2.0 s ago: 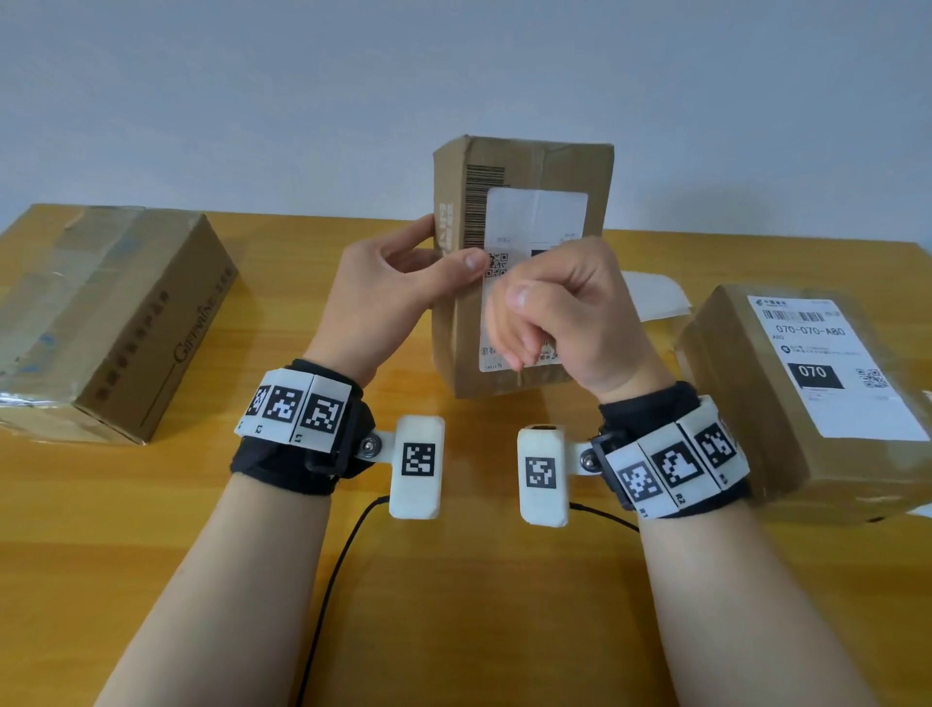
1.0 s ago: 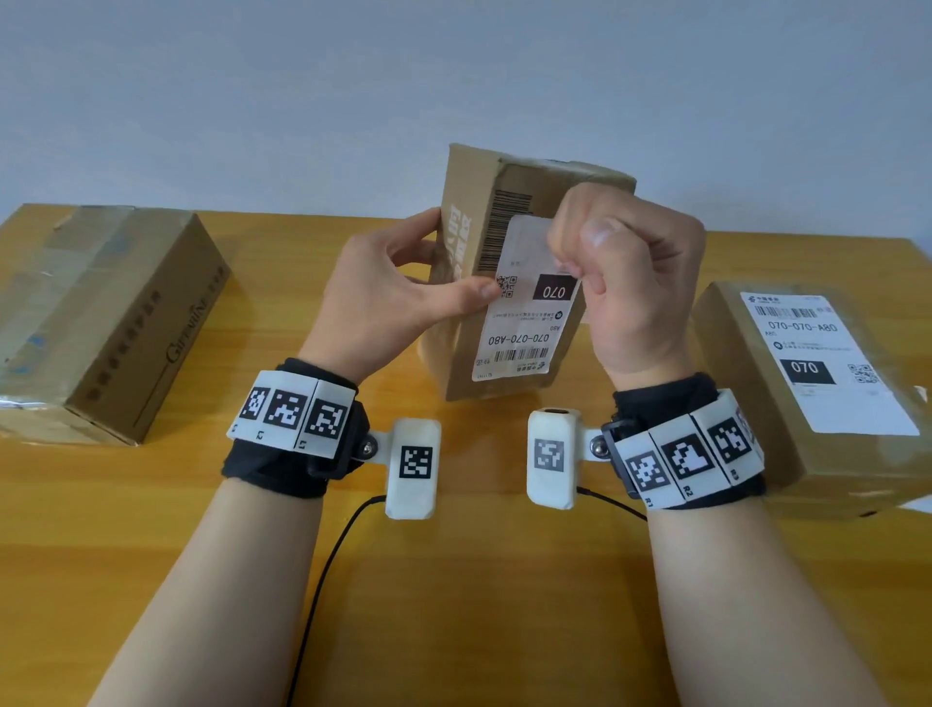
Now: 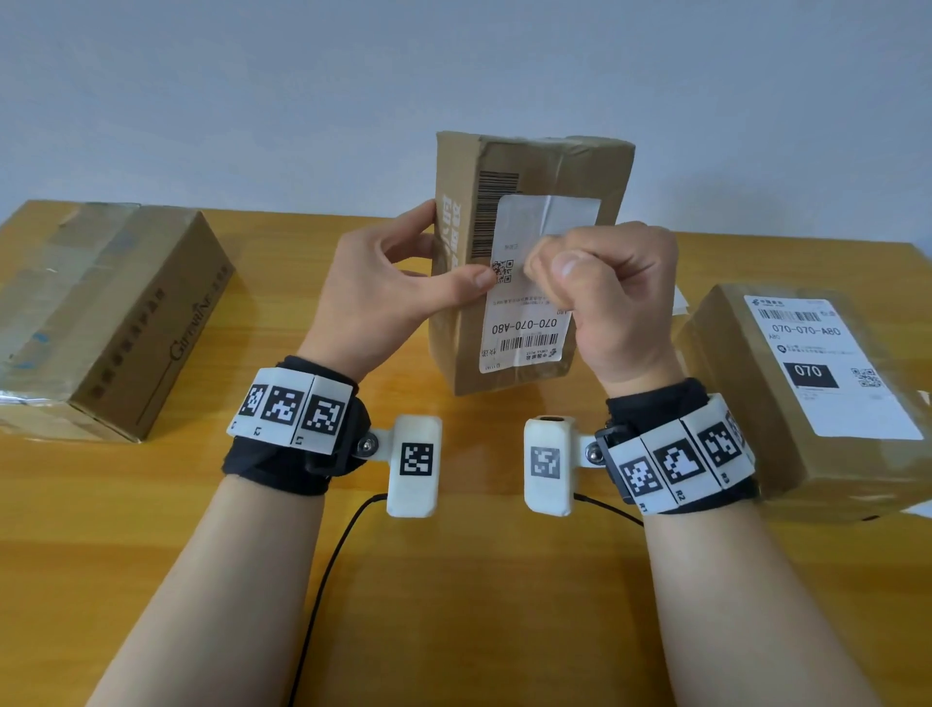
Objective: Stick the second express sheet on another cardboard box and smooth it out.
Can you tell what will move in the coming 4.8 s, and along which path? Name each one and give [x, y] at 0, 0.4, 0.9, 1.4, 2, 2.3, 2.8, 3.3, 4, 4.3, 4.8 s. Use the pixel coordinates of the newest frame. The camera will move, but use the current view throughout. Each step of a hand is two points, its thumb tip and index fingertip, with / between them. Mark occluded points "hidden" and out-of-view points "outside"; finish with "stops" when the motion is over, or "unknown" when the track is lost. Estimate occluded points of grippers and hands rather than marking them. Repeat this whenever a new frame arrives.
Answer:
small brown cardboard box with 070 label and printed barcode: [524, 257] [533, 265] [530, 267] [529, 259] [519, 278] [528, 251] [474, 208] [470, 225] [486, 210] [469, 188] [445, 181]
left hand: [496, 260]/[485, 207] [508, 277]/[489, 220] [508, 269]/[482, 218] [515, 264]/[496, 220] [537, 308]/[507, 227] [510, 258]/[479, 219] [448, 217]/[417, 210] [462, 222]/[411, 223] [463, 221]/[428, 228] [445, 213]/[410, 218] [404, 190]/[384, 211]
right hand: [544, 245]/[580, 300] [570, 230]/[602, 291] [590, 222]/[609, 283] [548, 226]/[555, 297] [561, 217]/[571, 291] [540, 229]/[540, 305] [460, 302]/[508, 346] [553, 229]/[573, 288] [477, 282]/[531, 332] [500, 288]/[553, 337] [558, 199]/[572, 200]

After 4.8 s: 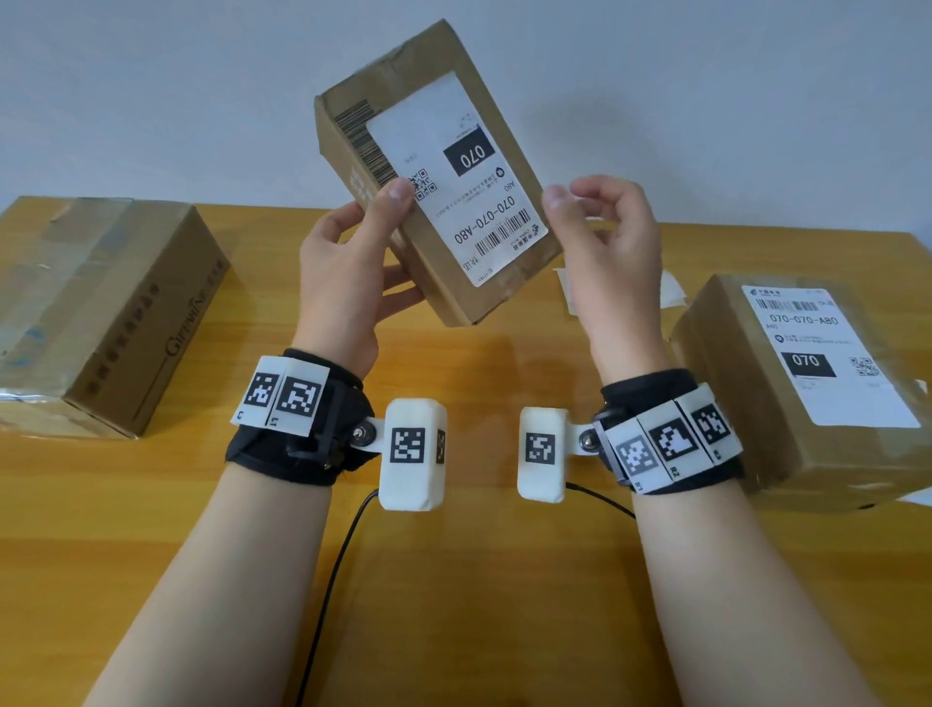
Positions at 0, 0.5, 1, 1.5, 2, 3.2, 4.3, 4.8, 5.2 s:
small brown cardboard box with 070 label and printed barcode: [440, 172] [470, 165] [462, 153] [460, 156] [462, 168] [468, 176] [474, 166] [477, 176] [490, 228]
left hand: [399, 181]/[379, 203] [488, 249]/[418, 196] [451, 244]/[414, 171] [446, 245]/[411, 174] [439, 252]/[405, 186] [487, 270]/[414, 216] [449, 263]/[425, 205] [435, 242]/[411, 185] [423, 247]/[424, 204]
right hand: [554, 189]/[569, 190] [534, 204]/[548, 221] [521, 226]/[523, 224] [526, 236]/[518, 227] [525, 245]/[515, 243] [486, 262]/[535, 232] [546, 247]/[540, 236] [568, 197]/[525, 225] [591, 188]/[617, 165]

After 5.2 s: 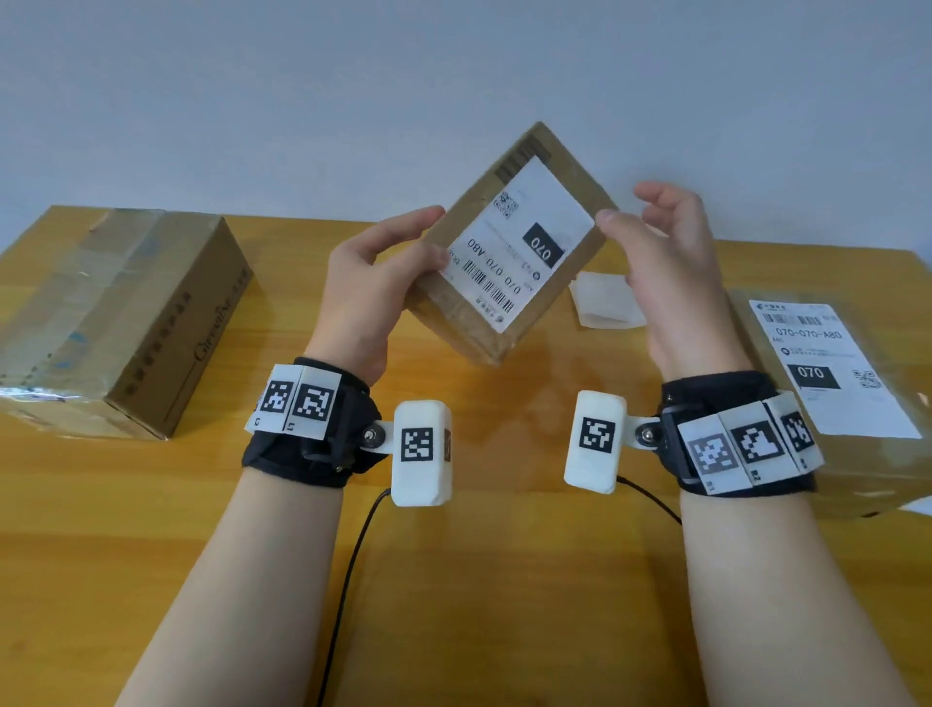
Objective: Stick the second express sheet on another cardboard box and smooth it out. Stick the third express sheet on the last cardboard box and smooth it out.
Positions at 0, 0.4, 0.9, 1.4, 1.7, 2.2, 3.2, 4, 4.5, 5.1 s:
small brown cardboard box with 070 label and printed barcode: [510, 243] [512, 296] [537, 303] [590, 378] stops
white express sheet marked 220: [920, 503] [920, 503] [920, 503] [920, 503] [920, 503] [920, 503] [920, 503] [920, 503] [920, 503] outside
left hand: [447, 260]/[447, 220] [429, 261]/[440, 230] [384, 274]/[362, 279] [484, 396]/[473, 386] [521, 378]/[484, 346] [736, 322]/[711, 272] [799, 387]/[822, 363] [658, 299]/[705, 272] [675, 319]/[701, 296] [681, 330]/[739, 308]
right hand: [606, 207]/[630, 185] [586, 246]/[593, 261] [597, 336]/[603, 339] [613, 421]/[629, 434] [721, 380]/[702, 375] outside [860, 481]/[883, 489] [838, 484]/[923, 477] [829, 477]/[886, 489] [846, 488]/[917, 476]

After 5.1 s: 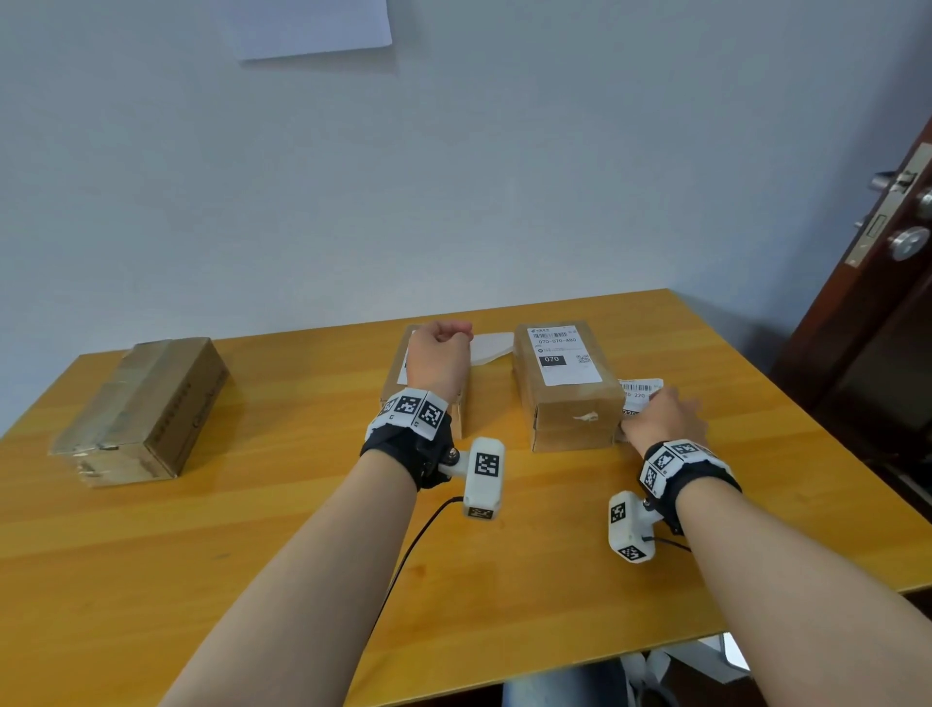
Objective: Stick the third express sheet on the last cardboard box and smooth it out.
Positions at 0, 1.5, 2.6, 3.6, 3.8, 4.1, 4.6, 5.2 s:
small brown cardboard box with 070 label and printed barcode: [425, 376] [482, 387] [437, 380] stops
long taped cardboard box with dark lettering: [143, 410] [143, 410] [174, 409] [344, 439] stops
white express sheet marked 220: [642, 398] [503, 310] [383, 378] [332, 354] [323, 349] [322, 359] [315, 363] [309, 359]
left hand: [456, 342]/[471, 325] [484, 389]/[474, 373] [209, 405]/[184, 406] [321, 319]/[336, 320] [318, 310]/[335, 315] [308, 313]/[332, 324] [308, 312]/[324, 316] [311, 320]/[321, 313]
right hand: [619, 429]/[656, 413] [519, 285]/[515, 287] [398, 358]/[398, 363] [359, 323]/[368, 316] [332, 330]/[343, 321] [311, 325]/[326, 320] [312, 297]/[317, 316] [318, 295]/[318, 314]

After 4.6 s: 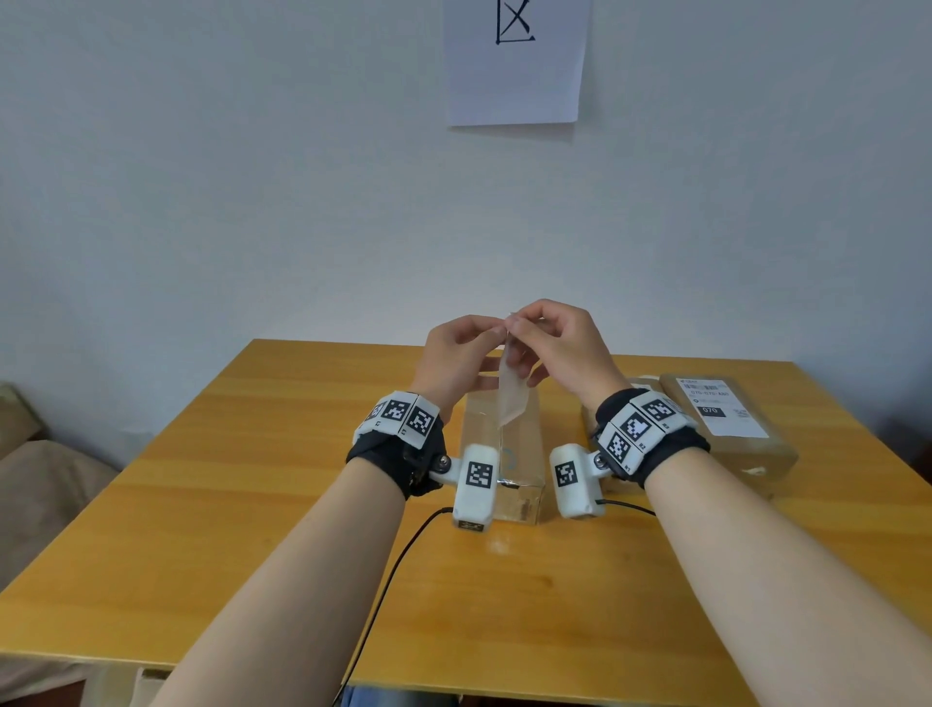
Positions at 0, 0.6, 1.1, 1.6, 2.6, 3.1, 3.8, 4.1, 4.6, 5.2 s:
white express sheet marked 220: [513, 372] [510, 367] [511, 368] [515, 368] [487, 344] [488, 355] [502, 346] [510, 347] [515, 348] [518, 347]
right hand: [510, 318]/[509, 334] [514, 317]/[510, 332] [511, 317]/[510, 330] [520, 325]/[514, 335] [507, 326]/[504, 341] [502, 323]/[501, 331] [520, 323]/[514, 328] [527, 324]/[520, 327] [534, 325]/[529, 332] [543, 327]/[539, 331]

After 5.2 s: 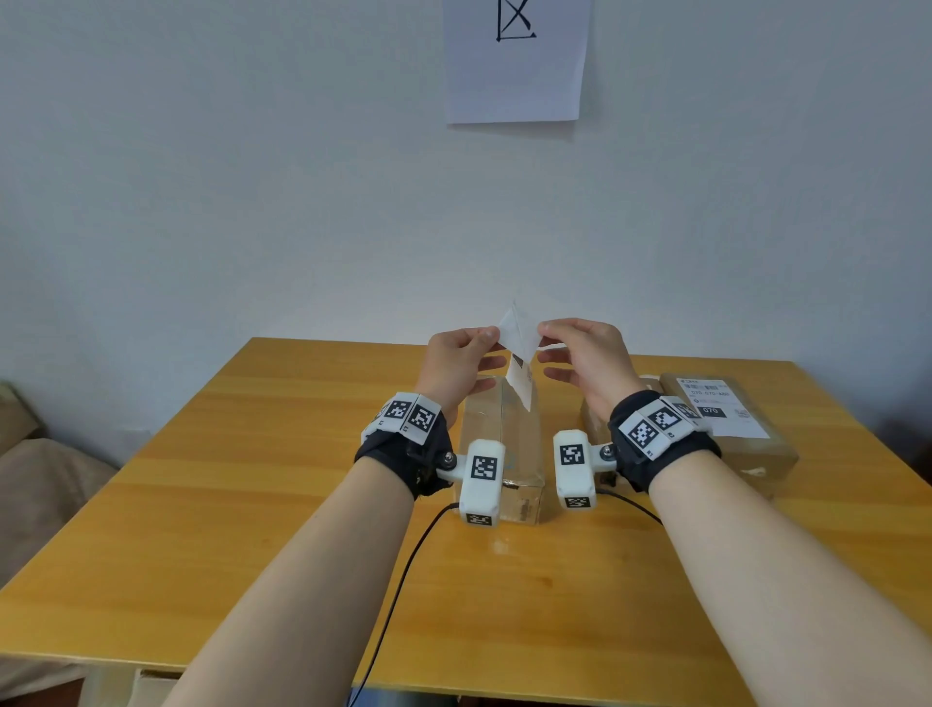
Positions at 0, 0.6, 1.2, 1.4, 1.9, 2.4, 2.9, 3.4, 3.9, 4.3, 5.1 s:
white express sheet marked 220: [518, 347] [518, 343] [519, 345] [519, 345] [519, 343] [521, 340] [517, 335] [512, 325] [503, 323] [501, 320] [497, 314]
left hand: [489, 327]/[500, 335] [483, 331]/[496, 337] [478, 336]/[497, 343] [478, 336]/[495, 344] [473, 337]/[491, 344] [470, 337]/[490, 344] [461, 335]/[478, 339] [454, 329]/[472, 333] [445, 327]/[465, 331] [440, 324]/[458, 327] [440, 322]/[457, 325]
right hand: [543, 326]/[539, 331] [550, 330]/[545, 336] [557, 333]/[552, 337] [558, 333]/[553, 337] [561, 333]/[557, 336] [569, 331]/[565, 333] [575, 330]/[572, 332] [584, 326]/[580, 326] [586, 326]/[583, 326] [590, 326]/[587, 326] [603, 315]/[600, 316]

